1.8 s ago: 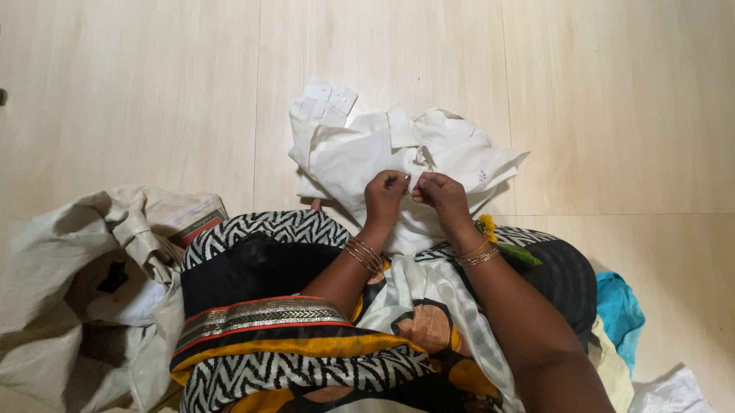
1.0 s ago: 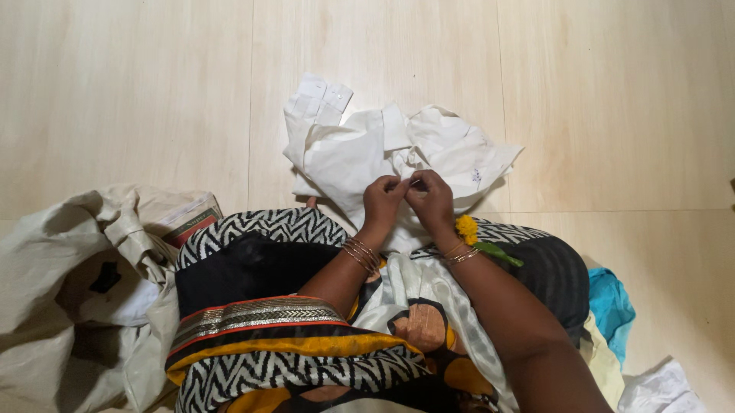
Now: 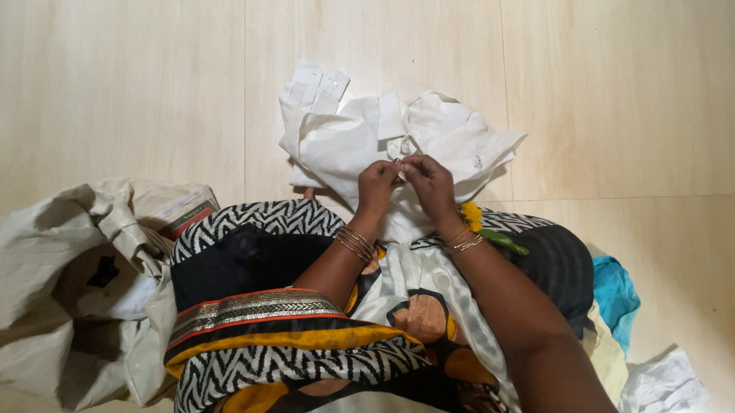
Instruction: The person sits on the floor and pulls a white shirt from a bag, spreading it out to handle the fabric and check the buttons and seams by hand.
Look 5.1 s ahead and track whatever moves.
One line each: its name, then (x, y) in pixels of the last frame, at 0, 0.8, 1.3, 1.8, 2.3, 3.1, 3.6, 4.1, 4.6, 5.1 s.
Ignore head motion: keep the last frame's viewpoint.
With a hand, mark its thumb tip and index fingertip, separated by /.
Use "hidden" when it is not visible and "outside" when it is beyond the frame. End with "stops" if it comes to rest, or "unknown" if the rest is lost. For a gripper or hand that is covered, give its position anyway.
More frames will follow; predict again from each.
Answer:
left hand: (396, 163)/(400, 168) (394, 173)/(368, 161) (379, 165)/(369, 163) (387, 163)/(380, 159) (401, 159)/(400, 157) (402, 160)/(403, 158) (402, 161)/(400, 160) (404, 164)/(402, 165) (399, 165)/(404, 160) (354, 137)/(358, 133)
right hand: (405, 168)/(402, 161) (425, 155)/(430, 153) (400, 177)/(406, 172) (409, 163)/(416, 162) (412, 163)/(410, 160) (412, 163)/(411, 158) (415, 164)/(412, 161) (407, 170)/(410, 161) (411, 163)/(408, 162) (418, 169)/(423, 165)

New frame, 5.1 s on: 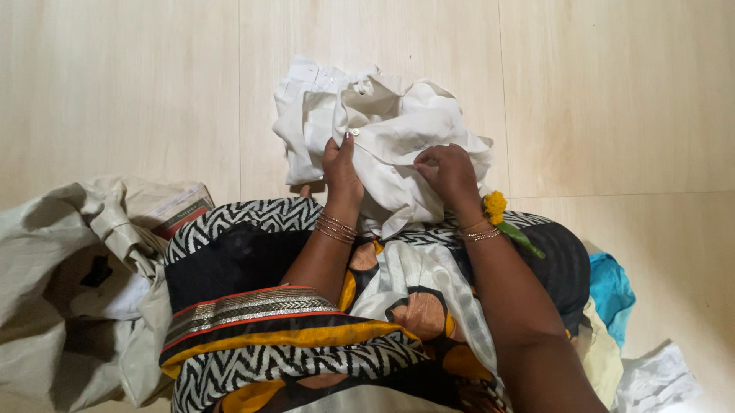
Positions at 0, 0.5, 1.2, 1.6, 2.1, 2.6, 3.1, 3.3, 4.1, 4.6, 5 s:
left hand: (350, 134)/(353, 130) (346, 133)/(348, 130) (404, 153)/(405, 156) (393, 147)/(399, 147) (402, 155)/(403, 152) (398, 152)/(400, 149) (399, 152)/(399, 149) (399, 152)/(400, 149) (400, 163)/(395, 169) (395, 159)/(395, 160) (392, 157)/(392, 158)
right hand: (414, 166)/(420, 162) (394, 172)/(400, 163) (412, 157)/(415, 151) (416, 153)/(410, 150) (413, 156)/(409, 149) (414, 157)/(412, 152) (412, 159)/(410, 153) (412, 159)/(408, 153) (404, 167)/(408, 161) (397, 166)/(406, 152) (394, 165)/(402, 156)

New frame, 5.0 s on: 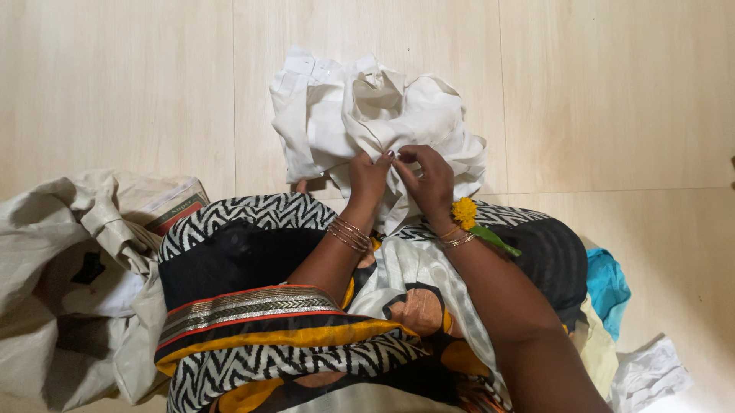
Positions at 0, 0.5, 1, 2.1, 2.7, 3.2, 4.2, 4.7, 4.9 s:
left hand: (391, 153)/(391, 154) (394, 153)/(398, 150) (383, 141)/(384, 139) (382, 134)/(386, 126) (408, 163)/(406, 156) (411, 154)/(412, 159) (412, 155)/(410, 157) (414, 158)/(412, 163) (406, 154)/(408, 161)
right hand: (393, 162)/(402, 153) (409, 153)/(407, 154) (402, 163)/(404, 158) (435, 147)/(431, 146) (442, 146)/(446, 138) (431, 158)/(431, 155) (426, 161)/(422, 157) (418, 162)/(421, 156) (413, 163)/(419, 156)

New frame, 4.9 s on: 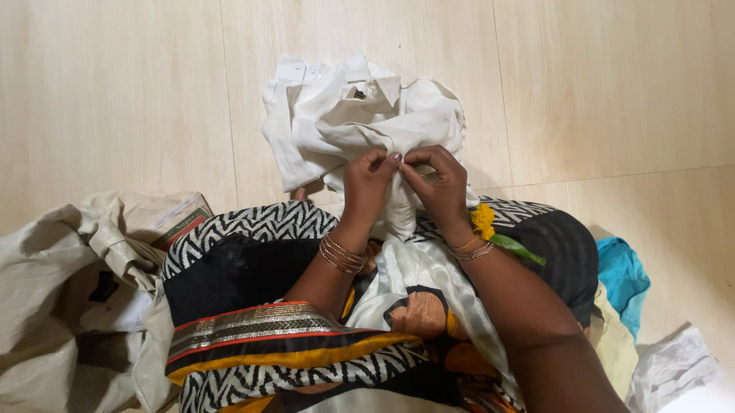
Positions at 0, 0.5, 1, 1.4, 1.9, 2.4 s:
left hand: (397, 157)/(400, 163) (392, 154)/(397, 154) (360, 139)/(362, 138) (325, 128)/(323, 126) (323, 125)/(322, 122) (399, 151)/(398, 140)
right hand: (403, 167)/(409, 159) (402, 166)/(407, 156) (409, 171)/(411, 161) (545, 114)/(541, 107) (435, 161)/(444, 128) (426, 144)/(425, 138)

